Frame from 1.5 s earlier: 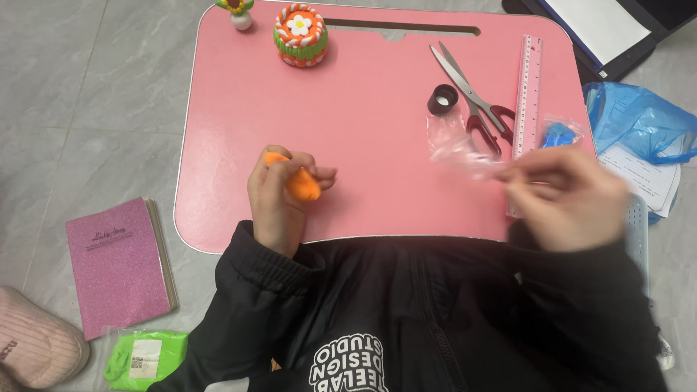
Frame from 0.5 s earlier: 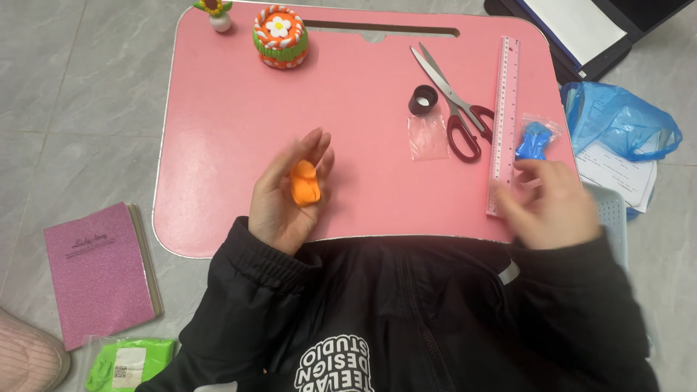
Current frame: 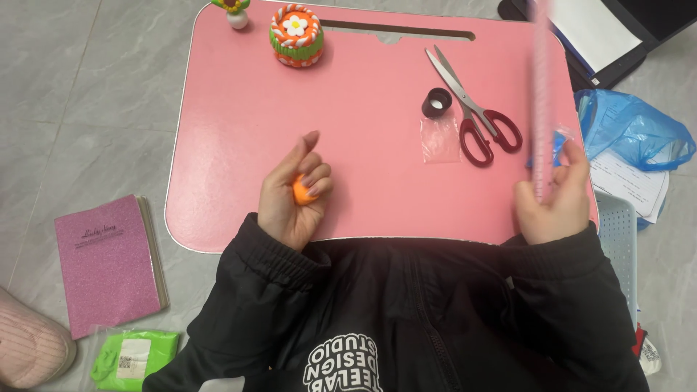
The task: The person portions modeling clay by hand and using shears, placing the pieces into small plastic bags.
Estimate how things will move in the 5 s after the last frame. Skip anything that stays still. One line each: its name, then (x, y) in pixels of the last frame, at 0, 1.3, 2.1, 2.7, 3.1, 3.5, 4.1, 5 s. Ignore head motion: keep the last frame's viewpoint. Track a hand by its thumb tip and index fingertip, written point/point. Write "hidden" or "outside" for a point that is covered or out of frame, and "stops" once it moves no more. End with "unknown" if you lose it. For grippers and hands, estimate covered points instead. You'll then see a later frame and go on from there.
orange clay piece: (303, 191) hidden (275, 192) (288, 174) (297, 172) (304, 170) (312, 167) (324, 162)
pink plastic ruler: (541, 103) (363, 127) (357, 128) (357, 129) (362, 130) (362, 136) (360, 141) (350, 144)
left hand: (297, 144)/(311, 135) (283, 131)/(271, 190) (229, 135)/(262, 185) (288, 141)/(285, 123) (258, 126)/(288, 161) (300, 145)/(294, 125) (258, 127)/(280, 184) (337, 168)/(315, 141)
right hand: (531, 188)/(569, 146) (422, 219)/(407, 202) (417, 217)/(405, 202) (417, 217)/(405, 201) (419, 218)/(408, 204) (418, 218)/(408, 205) (416, 218)/(405, 207) (412, 206)/(403, 187)

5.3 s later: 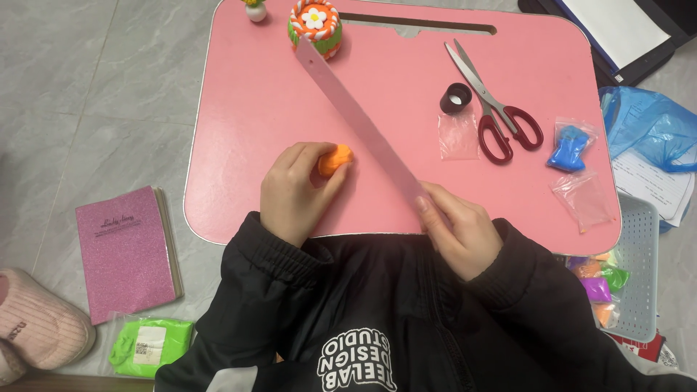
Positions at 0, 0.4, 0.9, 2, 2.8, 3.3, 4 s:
orange clay piece: (335, 159) (337, 163) (330, 160) (328, 160) (314, 138) (336, 154) (325, 161)
pink plastic ruler: (368, 133) (369, 115) (551, 114) (537, 99) stops
red-handled scissors: (487, 101) (487, 101) (487, 101) (479, 109) (408, 193) (376, 208) (376, 214)
left hand: (346, 165)/(333, 150) (346, 168)/(336, 154) (336, 168)/(325, 148) (337, 170)/(332, 144) (321, 152)/(306, 128) (349, 170)/(329, 144) (341, 168)/(323, 150)
right hand: (422, 201)/(408, 182) (422, 204)/(429, 194) (531, 188)/(554, 154) (489, 149)/(502, 122) (430, 195)/(397, 197) (389, 237)/(369, 218) (384, 227)/(372, 226)

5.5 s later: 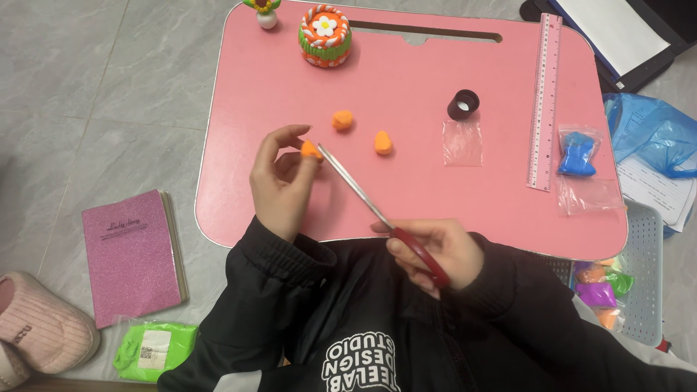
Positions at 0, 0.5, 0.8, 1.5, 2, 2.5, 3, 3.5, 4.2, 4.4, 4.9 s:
orange clay piece: (310, 149) (290, 145) (318, 159) (336, 152) (352, 146) (342, 168) (333, 175) (323, 182) (350, 159) (383, 159) (595, 201)
red-handled scissors: (386, 222) (441, 151) (443, 134) (420, 139) stops
left hand: (313, 158)/(307, 133) (301, 138)/(304, 136) (309, 150)/(304, 119) (327, 133)/(343, 96) (309, 118)/(343, 75) (303, 116)/(353, 76) (325, 125)/(364, 72) (264, 110)/(304, 47) (307, 116)/(358, 70) (330, 116)/(399, 79) (475, 196)/(501, 183)
right hand: (393, 241)/(380, 227) (436, 179)/(454, 151) (444, 169)/(455, 144) (275, 100)/(299, 47) (381, 83)/outside (354, 176)/(341, 82) (338, 136)/(406, 63) (323, 179)/(313, 98) (349, 181)/(343, 149) (385, 175)/(384, 139) (607, 200)/(591, 188)

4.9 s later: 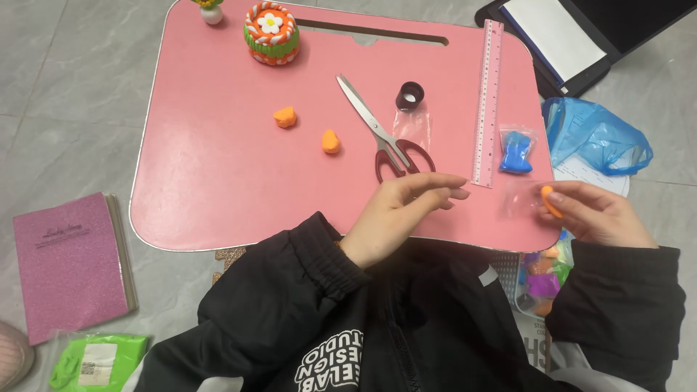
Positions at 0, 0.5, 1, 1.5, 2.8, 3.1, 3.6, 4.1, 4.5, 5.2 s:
orange clay piece: (551, 200) (508, 210) (493, 211) (469, 156) (395, 157) (391, 165) (391, 170) (399, 156) (373, 171) (351, 188)
small clear plastic bag: (524, 200) (492, 213) (463, 215) (365, 170) (338, 160) (340, 163) (340, 169) (336, 175) (340, 180) (355, 189)
left hand: (437, 195)/(462, 183) (465, 252)/(474, 184) (471, 282)/(480, 171) (407, 207)/(381, 129) (334, 160)/(333, 125) (338, 163)/(338, 132) (360, 197)/(345, 138) (366, 198)/(349, 141) (374, 202)/(359, 146) (377, 213)/(368, 152)
right hand: (561, 199)/(547, 188) (514, 215)/(506, 207) (508, 206)/(484, 202) (482, 152)/(462, 133) (411, 153)/(399, 144) (408, 160)/(397, 148) (407, 163)/(396, 157) (400, 172)/(398, 155) (380, 187)/(387, 163) (372, 196)/(365, 175)

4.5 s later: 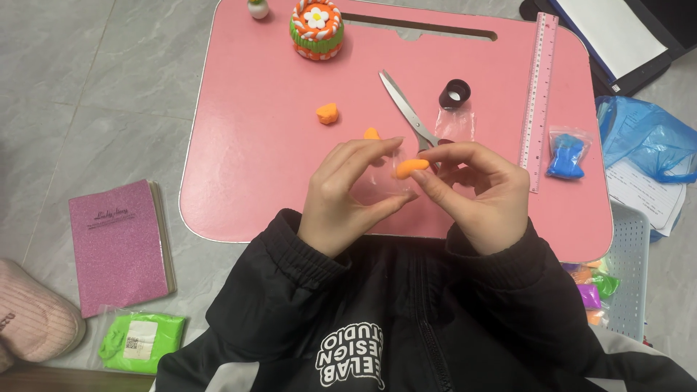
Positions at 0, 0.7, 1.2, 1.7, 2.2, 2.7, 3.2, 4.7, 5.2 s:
orange clay piece: (411, 168) (386, 184) (389, 179) (392, 173) (394, 168) (386, 170) (347, 162) (270, 160) (270, 160)
orange clay piece: (371, 134) (371, 134) (371, 134) (371, 134) (371, 134) (371, 134) (371, 134) hidden (402, 164)
small clear plastic bag: (383, 176) (396, 185) (398, 180) (402, 180) (418, 165) (415, 169) (381, 163) (294, 160) (294, 160)
left hand: (410, 199)/(400, 142) (412, 210)/(407, 148) (411, 209)/(408, 156) (419, 200)/(414, 151) (408, 186)/(395, 142) (403, 186)/(390, 145) (366, 167)/(353, 149) (426, 91)/(361, 28) (379, 113)/(380, 63)
right hand: (416, 184)/(426, 160) (407, 193)/(402, 171) (401, 189)/(411, 196) (382, 183)/(382, 180) (409, 175)/(411, 159) (412, 179)/(408, 162) (423, 157)/(414, 146) (420, 133)/(400, 62) (490, 77)/(406, 41)

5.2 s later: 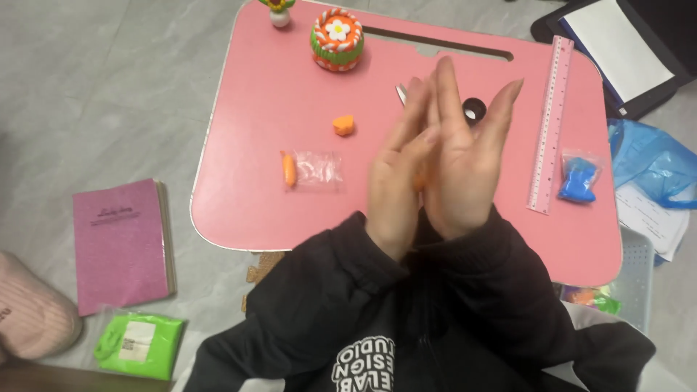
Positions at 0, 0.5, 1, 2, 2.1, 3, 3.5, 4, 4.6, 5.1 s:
orange clay piece: (289, 169) (289, 169) (289, 169) (289, 169) (289, 169) (309, 175) (320, 178) (329, 182) (333, 188) hidden
orange clay piece: (420, 180) (414, 182) (377, 187) (393, 180) (411, 185) (407, 152) (386, 160) (385, 166) (371, 182) (377, 187)
small clear plastic bag: (313, 170) (313, 170) (313, 170) (313, 170) (313, 170) (319, 169) (341, 169) (350, 175) (354, 184) (364, 189)
left hand: (398, 128)/(400, 78) (418, 141)/(438, 105) (354, 131)/(367, 187) (390, 146)/(389, 96) (392, 144)/(399, 95) (337, 197)/(325, 148) (365, 197)/(354, 143) (374, 201)/(366, 148) (379, 202)/(376, 151) (374, 209)/(383, 153)
right hand: (516, 102)/(430, 60) (506, 114)/(438, 56) (524, 108)/(458, 76) (482, 111)/(422, 64) (493, 103)/(414, 55) (410, 159)/(405, 134) (392, 179)/(401, 149) (392, 178)/(396, 159) (377, 186)/(376, 168) (388, 192)/(387, 180)

